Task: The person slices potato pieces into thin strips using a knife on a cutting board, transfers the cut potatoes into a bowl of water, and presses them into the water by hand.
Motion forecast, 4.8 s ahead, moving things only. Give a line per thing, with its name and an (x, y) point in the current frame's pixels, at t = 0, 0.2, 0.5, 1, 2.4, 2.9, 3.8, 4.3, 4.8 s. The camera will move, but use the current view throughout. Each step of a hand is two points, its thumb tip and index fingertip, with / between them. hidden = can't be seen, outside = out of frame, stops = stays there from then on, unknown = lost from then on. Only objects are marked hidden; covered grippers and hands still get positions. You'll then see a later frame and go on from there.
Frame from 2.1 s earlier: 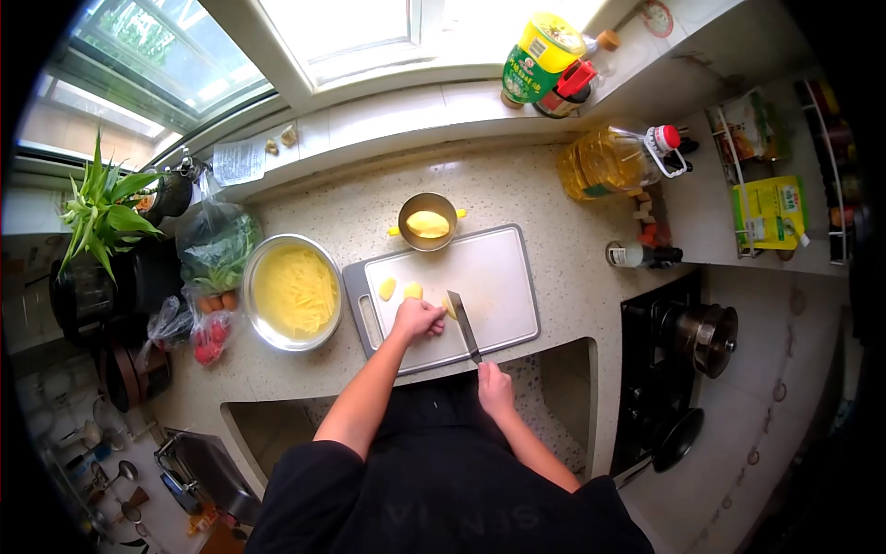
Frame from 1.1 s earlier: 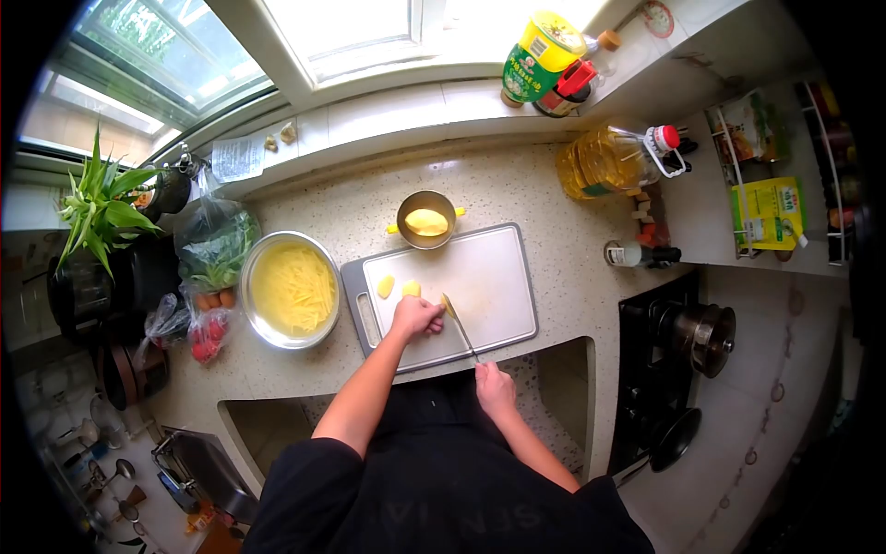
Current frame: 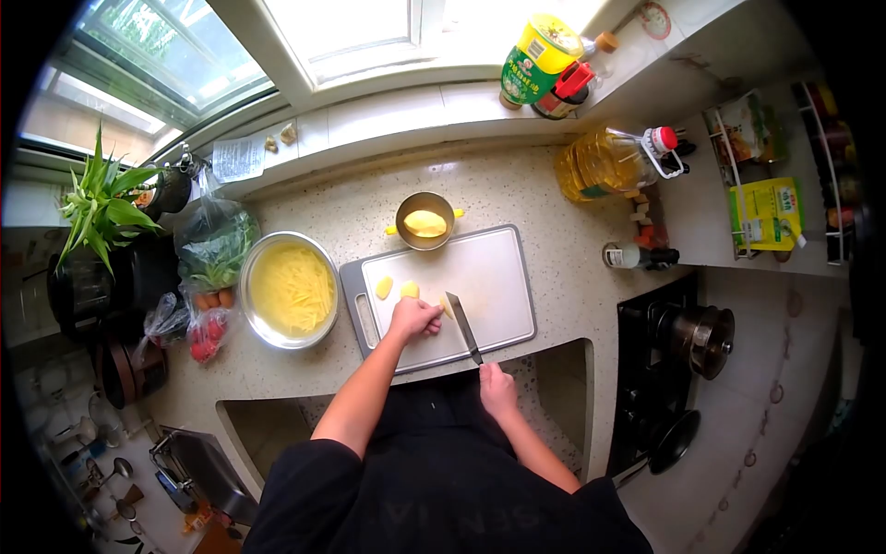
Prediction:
steel cleaver with wooden handle: (464, 328) (462, 329) (462, 330) (461, 330) (460, 329) (460, 328) (500, 316) (512, 316) (433, 312)
potato piece cut into thin strips: (447, 307) (446, 308) (447, 308) (446, 308) hidden (445, 307) (499, 297) (513, 296) (421, 291)
right hand: (483, 364)/(486, 372) (479, 366)/(484, 373) (479, 366)/(485, 375) (479, 366)/(485, 375) (477, 366)/(482, 375) (478, 363)/(483, 373) (501, 364)/(524, 361) (513, 365)/(536, 361) (453, 360)/(477, 347)

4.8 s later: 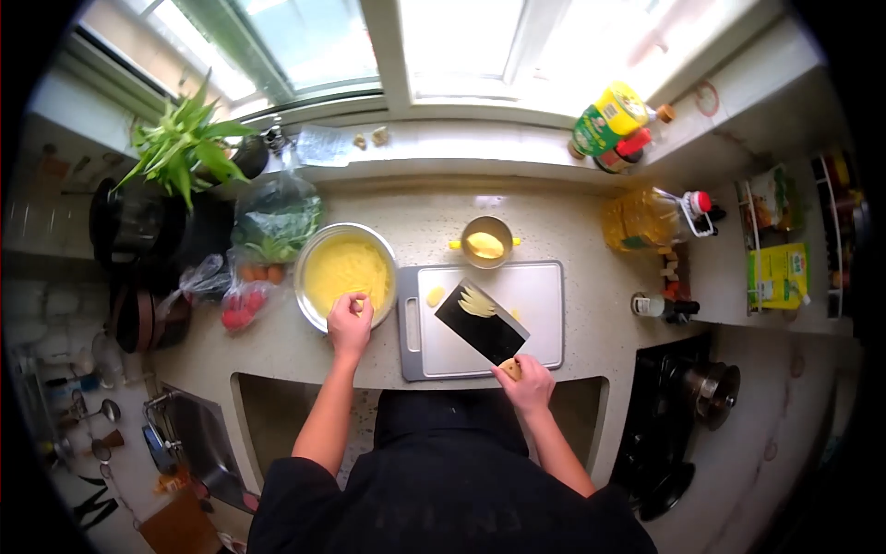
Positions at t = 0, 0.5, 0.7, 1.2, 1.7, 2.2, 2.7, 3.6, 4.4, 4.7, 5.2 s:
steel cleaver with wooden handle: (483, 323) (372, 323) (366, 333) (443, 339) (588, 369) (582, 356) (574, 333) (523, 317) (509, 327) (510, 331) (512, 334)
potato piece cut into thin strips: (476, 302) (349, 307) (341, 300) hidden hidden hidden hidden hidden hidden hidden hidden
small clump of potato strips: (515, 314) (515, 314) (515, 314) (515, 314) (515, 314) (517, 316) (473, 308) hidden hidden hidden hidden
left hand: (369, 303)/(366, 300) (348, 322)/(324, 303) (338, 308)/(314, 293) (305, 278)/(299, 270) (513, 327)/(503, 322) (517, 321)/(512, 319) (480, 314)/(473, 312) (358, 294)/(345, 275) (361, 294)/(359, 266) (354, 287)/(355, 258) (360, 286)/(365, 264)
right hand: (494, 370)/(517, 361) (400, 360)/(418, 345) (394, 366)/(409, 353) (457, 383)/(479, 377) (565, 401)/(562, 410) (571, 392)/(573, 398) (569, 370)/(572, 376) (524, 359)/(527, 367) (509, 368)/(515, 376) (512, 371)/(515, 381) (514, 374)/(517, 384)

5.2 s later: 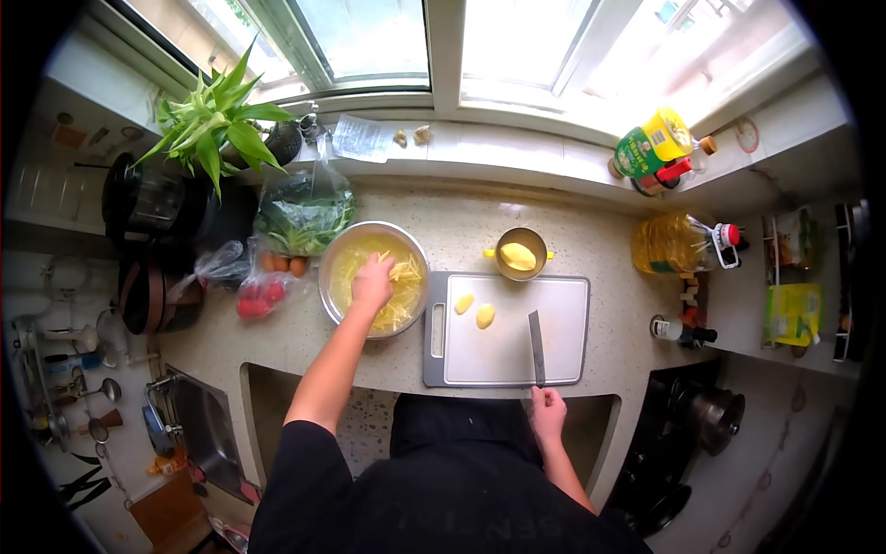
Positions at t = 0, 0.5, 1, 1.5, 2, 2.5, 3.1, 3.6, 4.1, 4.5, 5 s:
larger peeled potato piece: (485, 316) (485, 316) (485, 316) (485, 316) (501, 323) (511, 328) stops
left hand: (387, 288)/(394, 265) (389, 313)/(391, 278) (392, 300)/(387, 275) (427, 303)/(426, 281) (499, 329)/(490, 319) (513, 334)/(507, 321) (515, 332)/(505, 346) stops

